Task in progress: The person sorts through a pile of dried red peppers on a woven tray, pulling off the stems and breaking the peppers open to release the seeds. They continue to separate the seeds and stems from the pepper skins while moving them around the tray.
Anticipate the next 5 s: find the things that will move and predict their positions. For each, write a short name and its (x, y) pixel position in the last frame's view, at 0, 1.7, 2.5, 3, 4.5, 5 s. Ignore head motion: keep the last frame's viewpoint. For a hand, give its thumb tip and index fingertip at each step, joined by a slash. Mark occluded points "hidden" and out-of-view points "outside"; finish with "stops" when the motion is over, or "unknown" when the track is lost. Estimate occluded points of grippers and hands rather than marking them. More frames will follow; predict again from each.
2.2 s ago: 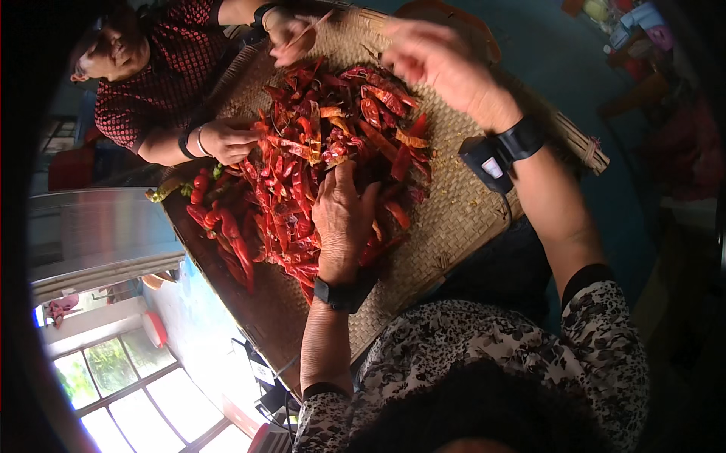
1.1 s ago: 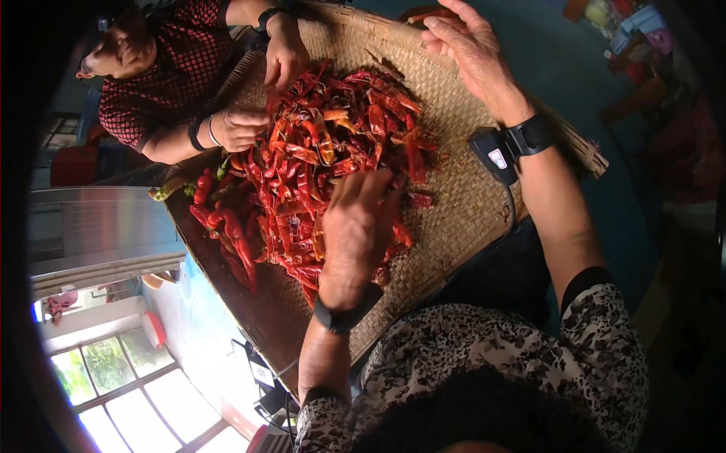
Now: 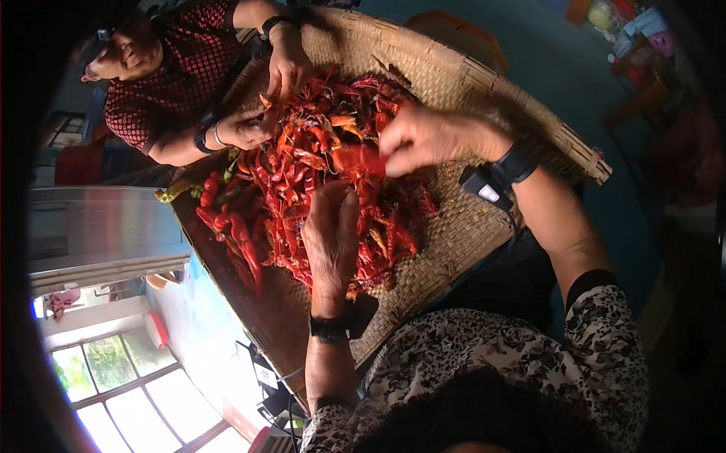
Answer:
long dried red pepper: hidden (374, 205) (430, 18) hidden hidden hidden
broad dried red pepper: hidden hidden (338, 182) (357, 124) hidden hidden
left hand: (352, 194)/(347, 183) (361, 192)/(358, 174) (344, 184)/(347, 179) (350, 155)/(349, 149) (404, 174)/(394, 163) (355, 182)/(338, 169)
right hand: (390, 171)/(402, 169) (379, 172)/(351, 156) (413, 54)/(398, 52) (370, 147)/(374, 149) (384, 121)/(381, 114) (392, 148)/(391, 144)

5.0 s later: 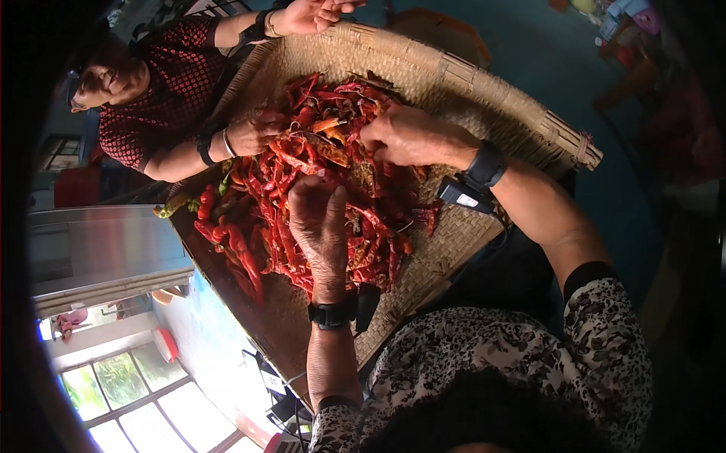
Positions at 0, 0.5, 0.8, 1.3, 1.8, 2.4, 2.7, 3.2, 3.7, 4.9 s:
dark red dried pepper: hidden (331, 145) (347, 100) hidden hidden hidden hidden hidden hidden hidden
slender dried red pepper: hidden hidden hidden (354, 151) (355, 132) hidden hidden hidden hidden hidden
long glossy red pepper: hidden hidden hidden hidden (320, 174) (342, 100) hidden hidden hidden hidden
orange-red dried pepper: hidden hidden hidden hidden hidden hidden hidden hidden (329, 190) (380, 35)
left hand: (343, 188)/(325, 176) (342, 161)/(329, 150) (355, 148)/(350, 136) (366, 159)/(365, 148) (328, 171)/(331, 167) (349, 116)/(350, 115) (377, 122)/(395, 101) (339, 144)/(337, 134) (349, 185)/(347, 176) (348, 181)/(346, 169)
right hand: (378, 151)/(377, 147) (366, 91)/(356, 73) (361, 129)/(373, 128) (358, 100)/(346, 93) (366, 144)/(379, 144) (359, 125)/(379, 127) (415, 15)/(408, 28) (361, 121)/(352, 105) (356, 134)/(371, 136) (388, 52)/(385, 65)

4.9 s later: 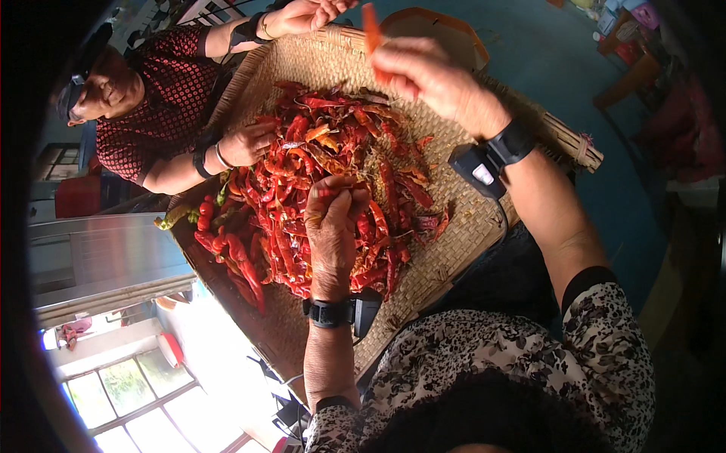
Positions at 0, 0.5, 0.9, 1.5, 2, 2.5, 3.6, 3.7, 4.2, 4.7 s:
wrinkled dried red pepper: hidden (355, 149) (402, 23) hidden hidden hidden hidden hidden hidden hidden
dried red pepper: hidden hidden hidden (361, 139) (398, 22) hidden hidden hidden hidden hidden
left hand: (346, 189)/(344, 176) (368, 155)/(366, 154) (395, 136)/(380, 145) (367, 146)/(377, 143) (370, 165)/(365, 164) (389, 179)/(377, 172) (345, 162)/(337, 158) (348, 160)/(342, 157) (350, 168)/(340, 136) (354, 154)/(339, 130)
right hand: (382, 57)/(380, 70) (356, 152)/(378, 146) (410, 22)/(404, 33) (360, 140)/(361, 124) (405, 22)/(411, 7) (375, 137)/(381, 132) (360, 167)/(371, 162) (361, 155)/(374, 155) (358, 154)/(344, 136) (366, 123)/(372, 123)

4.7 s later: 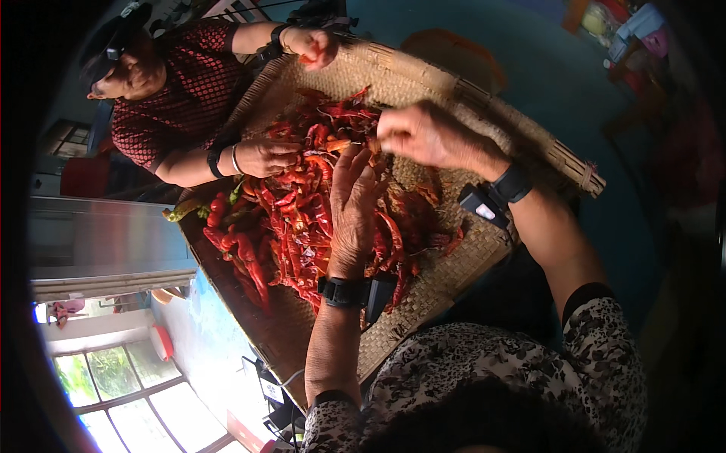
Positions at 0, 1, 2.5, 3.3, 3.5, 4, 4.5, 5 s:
dried red pepper: hidden hidden (426, 163) (377, 154) (375, 144) hidden hidden hidden
long orange-red dried pepper: hidden hidden hidden hidden hidden hidden (378, 225) (391, 205)
left hand: (370, 169)/(356, 143) (365, 168)/(369, 172) (423, 173)/(420, 166) (383, 173)/(379, 170) (375, 177)/(371, 171) (398, 259)/(389, 242) (361, 253)/(360, 247) (345, 246)/(341, 243)
right hand: (383, 139)/(389, 140) (378, 187)/(372, 170) (436, 40)/(436, 31) (363, 171)/(361, 148) (378, 119)/(381, 117) (415, 64)/(421, 43) (384, 230)/(371, 221) (374, 164)/(378, 166)

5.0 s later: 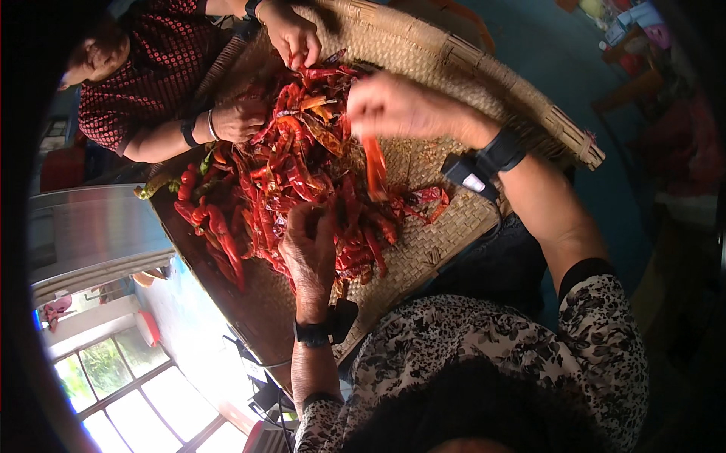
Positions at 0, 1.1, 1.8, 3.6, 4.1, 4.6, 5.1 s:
left hand: (324, 210)/(320, 207) (344, 167)/(345, 161) (434, 218)/(436, 199) (346, 153)/(329, 139) (360, 155)/(345, 142) (352, 172)/(346, 160) (361, 136)/(348, 113)
right hand: (356, 121)/(361, 123) (363, 180)/(354, 155) (419, 8)/(399, 13) (381, 54)/(379, 55) (359, 112)/(349, 100) (373, 147)/(359, 143) (413, 13)/(418, 14)

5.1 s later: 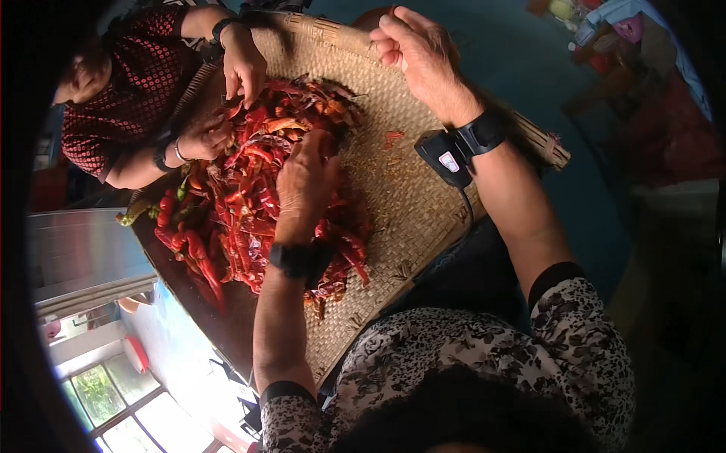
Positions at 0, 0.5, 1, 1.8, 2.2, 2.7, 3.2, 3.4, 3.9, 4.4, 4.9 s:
curved bright red pepper: hidden hidden hidden hidden hidden hidden hidden hidden hidden (340, 155) (332, 101)
left hand: (338, 153)/(325, 130) (342, 180)/(336, 175) (326, 188)/(326, 177) (345, 134)/(331, 120) (353, 135)/(335, 125) (341, 175)/(338, 167) (330, 175)/(328, 176) (326, 172)/(317, 174) (348, 170)/(330, 167) (324, 147)/(329, 149) (326, 162)/(324, 156)
right hand: (386, 29)/(392, 30) (355, 110)/(347, 89) (372, 40)/(365, 23) (388, 22)/(389, 11) (360, 65)/(361, 65) (374, 106)/(376, 106) (395, 16)/outside (352, 122)/(362, 114) (356, 61)/(352, 48) (340, 162)/(351, 149) (338, 108)/(347, 112)

